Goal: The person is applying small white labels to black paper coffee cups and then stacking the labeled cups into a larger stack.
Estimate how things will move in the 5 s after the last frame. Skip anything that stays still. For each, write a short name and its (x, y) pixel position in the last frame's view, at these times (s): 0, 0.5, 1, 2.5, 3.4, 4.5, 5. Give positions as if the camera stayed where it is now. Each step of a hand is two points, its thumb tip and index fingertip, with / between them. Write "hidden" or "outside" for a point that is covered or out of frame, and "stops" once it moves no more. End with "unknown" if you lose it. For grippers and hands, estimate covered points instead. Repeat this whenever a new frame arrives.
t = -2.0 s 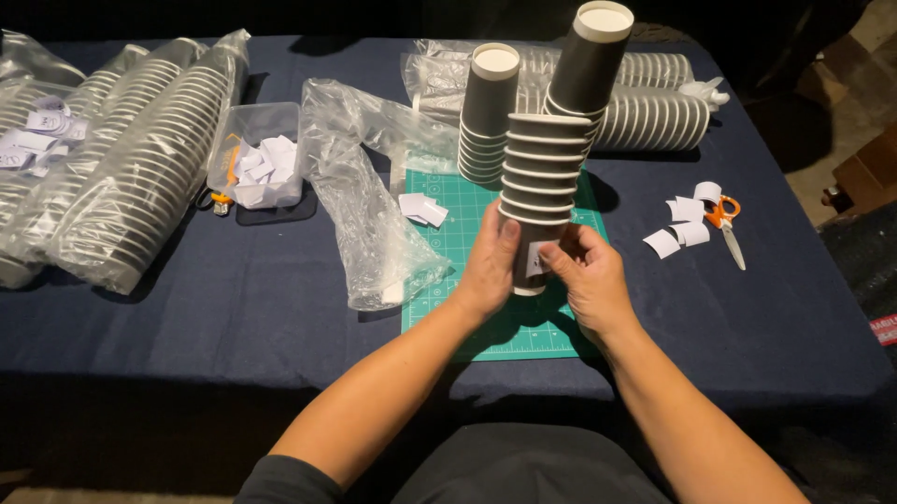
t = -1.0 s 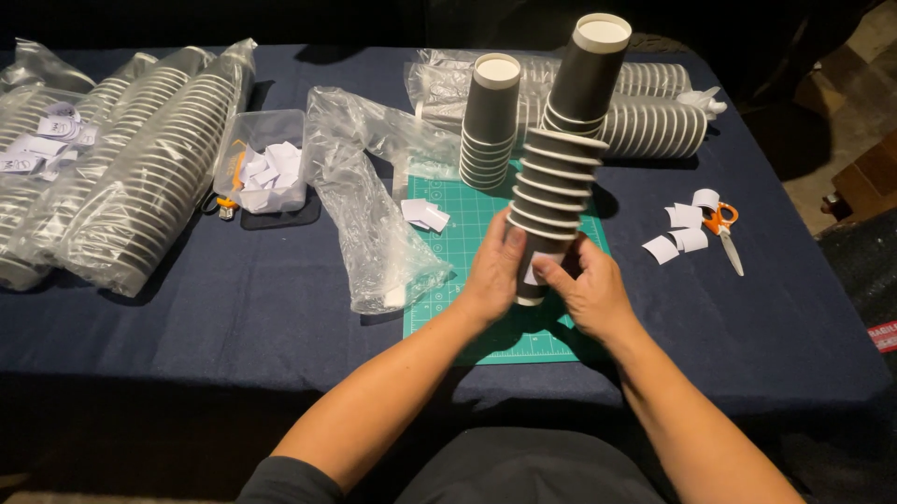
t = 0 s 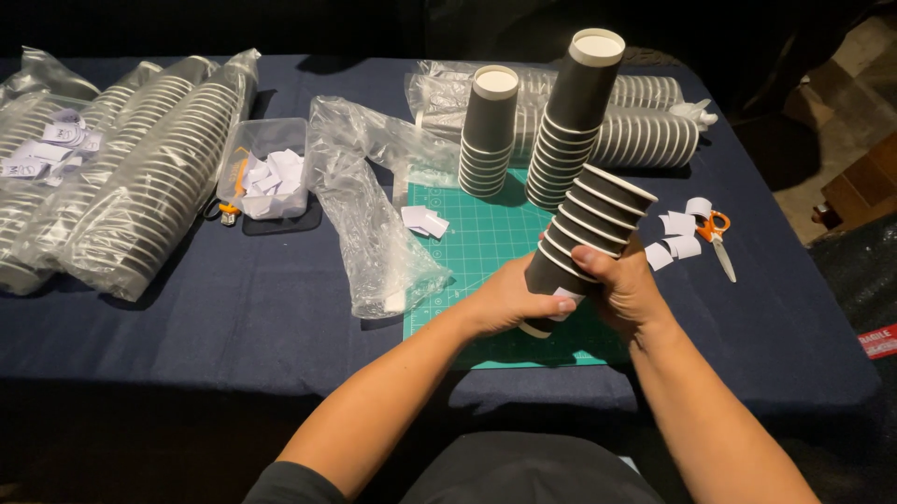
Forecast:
stack of black paper cups: (584, 244) (595, 237) (632, 228) (503, 239) (520, 211) stops
black paper cup: (554, 291) (556, 287) (568, 302) (467, 184) (527, 175) stops
black paper cup: hidden hidden hidden (532, 282) (511, 264) stops
small white logo label: (659, 256) (659, 256) (659, 256) (659, 256) (654, 245) (556, 306) (551, 302)
left hand: (576, 311)/(565, 281) (576, 313)/(564, 273) (575, 341)/(573, 286) (471, 203)/(481, 189) (534, 248)/(482, 177) (535, 315)/(539, 313) (539, 320)/(540, 312)
right hand: (548, 251)/(565, 214) (566, 249)/(581, 206) (594, 241)/(582, 226) (512, 311)/(552, 255) (662, 247)/(663, 246) (544, 321)/(542, 312) (545, 320)/(543, 311)

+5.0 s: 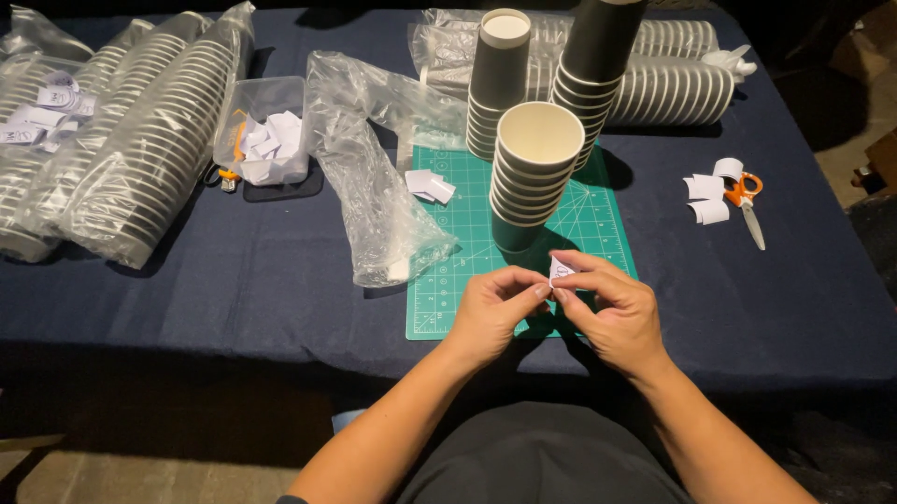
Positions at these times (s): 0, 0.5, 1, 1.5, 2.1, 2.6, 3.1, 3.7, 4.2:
small white logo label: (561, 272) (562, 274) (566, 275) (567, 275) (566, 277) (547, 283) (604, 259) (590, 259) (560, 279)
white label backing paper: hidden hidden hidden hidden hidden hidden (483, 251) (444, 190) (444, 190)
left hand: (549, 289)/(551, 281) (550, 291)/(550, 283) (552, 292)/(551, 285) (550, 295)/(554, 286) (548, 295)/(551, 286) (551, 298)/(554, 293) (452, 253)/(458, 254) (496, 240)/(496, 244) (545, 279)/(554, 278)
right hand: (555, 290)/(554, 281) (554, 295)/(552, 285) (559, 295)/(554, 288) (561, 296)/(555, 290) (560, 297)/(554, 291) (557, 295)/(553, 289) (630, 259)/(624, 261) (612, 261)/(608, 264) (573, 276)/(582, 256)

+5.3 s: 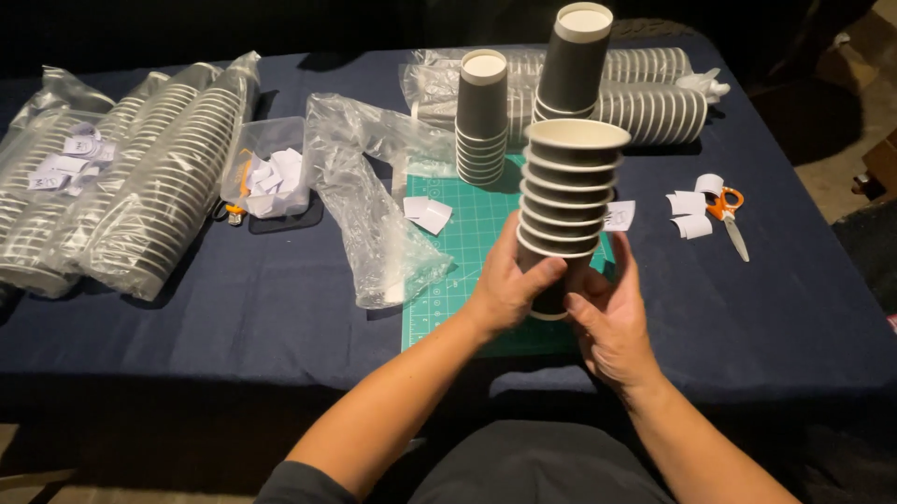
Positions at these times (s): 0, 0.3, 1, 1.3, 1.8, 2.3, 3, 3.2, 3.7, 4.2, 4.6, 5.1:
stack of black paper cups: (565, 213) (551, 187) (524, 207) (525, 212) (530, 215) (534, 218) (548, 225) (544, 224) (542, 224) (579, 244) (684, 189) (528, 258)
black paper cup: (576, 139) (538, 125) (522, 131) (528, 136) (532, 138) (539, 140) (558, 147) (553, 146) (551, 145) (603, 170) (732, 114) hidden
black paper cup: (552, 284) (570, 251) (526, 263) (525, 267) (528, 269) (529, 275) (538, 282) (534, 281) (532, 279) (555, 298) (554, 303) (483, 189)
small white logo label: (618, 216) (667, 208) (557, 271) (546, 273) (545, 271) (541, 276) (549, 288) (548, 277) (540, 280) (566, 302) (567, 322) (505, 197)
left hand: (569, 264)/(547, 209) (538, 234)/(546, 205) (512, 224)/(529, 230) (511, 229)/(527, 240) (511, 227)/(528, 241) (510, 230)/(535, 244) (529, 243)/(544, 242) (524, 243)/(538, 241) (515, 237)/(537, 248) (576, 306)/(565, 267) (572, 333)/(560, 281) (492, 190)/(490, 170)
right hand: (564, 296)/(621, 231) (551, 274)/(664, 231) (576, 268)/(578, 269) (559, 263)/(562, 270) (558, 262)/(562, 271) (552, 267)/(584, 240) (534, 268)/(556, 228) (521, 287)/(548, 235) (529, 295)/(554, 227) (561, 257)/(572, 215) (685, 193)/(651, 181) (526, 321)/(553, 246)

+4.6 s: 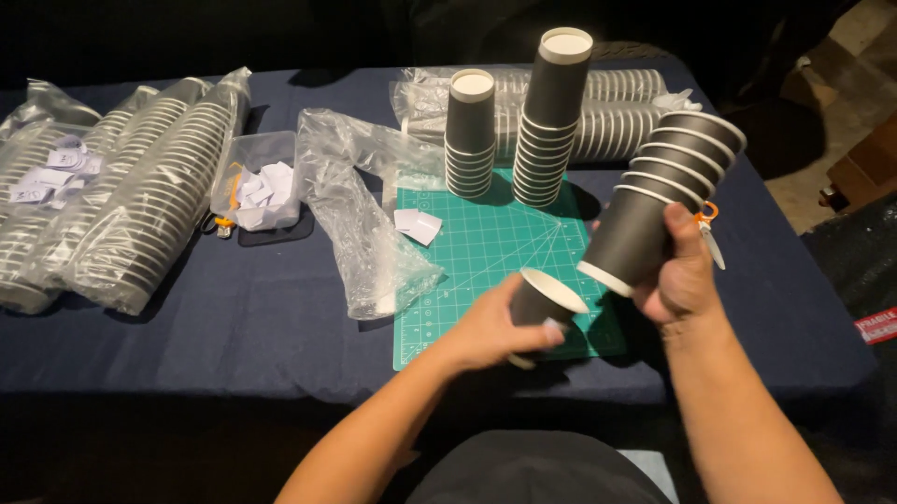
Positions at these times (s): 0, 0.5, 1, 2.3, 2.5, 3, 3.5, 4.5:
stack of black paper cups: (662, 200) (516, 267) (499, 241) (658, 249) (658, 248) (654, 247) (620, 207) (457, 149)
short stack of black paper cups: (469, 133) (469, 133) (469, 133) (472, 131) (463, 132) (445, 177) (450, 206) (389, 203)
black paper cup: (542, 311) (473, 201) (454, 188) (714, 210) (710, 213) (704, 212) (642, 152) hidden
small white logo label: (555, 329) (494, 208) (464, 198) hidden hidden hidden hidden hidden
left hand: (560, 340)/(548, 290) (481, 201)/(478, 183) (455, 204)/(474, 184) (508, 135)/(443, 104) (482, 117)/(444, 109) (416, 133)/(469, 151) (483, 215)/(439, 169) (420, 203)/(371, 172)
right hand: (662, 204)/(631, 193) (515, 328)/(540, 255) (529, 324)/(532, 279) (598, 300)/(623, 267) (592, 302)/(624, 264) (599, 297)/(626, 264) (572, 267)/(620, 219) (477, 140)/(470, 95)

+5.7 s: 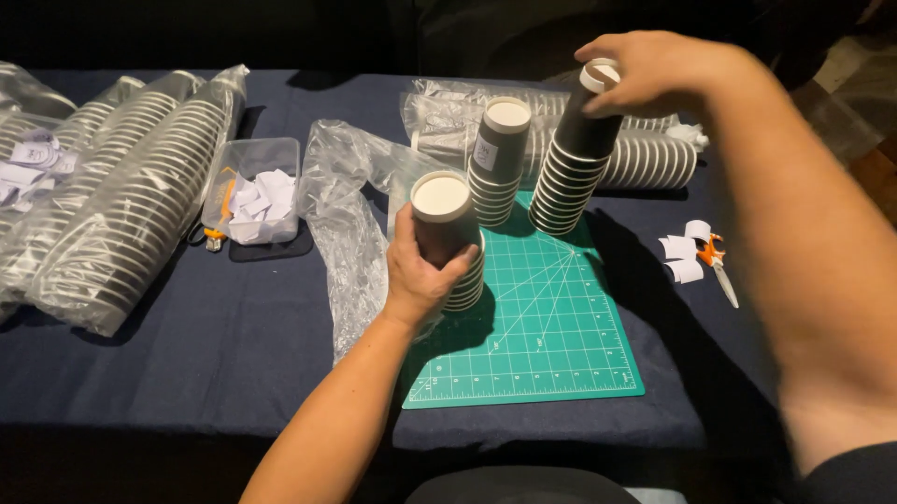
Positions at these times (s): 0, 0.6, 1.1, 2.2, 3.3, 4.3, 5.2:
short stack of black paper cups: (448, 241) (476, 246) (503, 248) (521, 252) (565, 238) (506, 80) (510, 80)
tall stack of black paper cups: (579, 148) (555, 139) (561, 131) (561, 131) (561, 131) (558, 139) (589, 303)
left hand: (472, 250)/(422, 197) (500, 275)/(462, 212) (528, 287)/(490, 231) (507, 201)/(501, 201) (532, 297)/(529, 211) (535, 140)/(475, 100) (587, 297)/(568, 302)
right hand: (588, 113)/(578, 53) (577, 94)/(603, 77) (489, 247)/(491, 178) (540, 328)/(561, 298) (606, 244)/(612, 179) (541, 195)/(590, 159) (589, 268)/(582, 244)

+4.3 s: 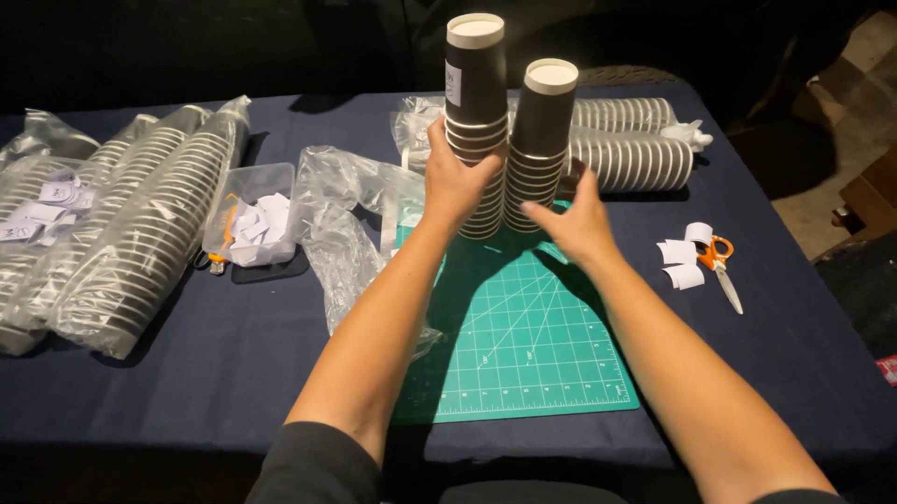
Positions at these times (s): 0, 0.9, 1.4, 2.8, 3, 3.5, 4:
tall stack of black paper cups: (538, 148) (561, 314) (563, 296) (507, 276) stops
small white logo label: (684, 276) (684, 276) (677, 275) (526, 248) (524, 258) (535, 243) (523, 259)
left hand: (509, 152)/(450, 115) (564, 307)/(552, 312) (575, 287)/(527, 235) (516, 238)/(517, 238) (523, 246)/(522, 249) (525, 254)/(529, 250) (506, 253)/(510, 259)
right hand: (523, 205)/(574, 165) (570, 277)/(560, 253) (670, 292)/(685, 268) (542, 249)/(541, 236) (532, 253)/(537, 238) (543, 239)/(547, 226) (625, 238)/(622, 232)

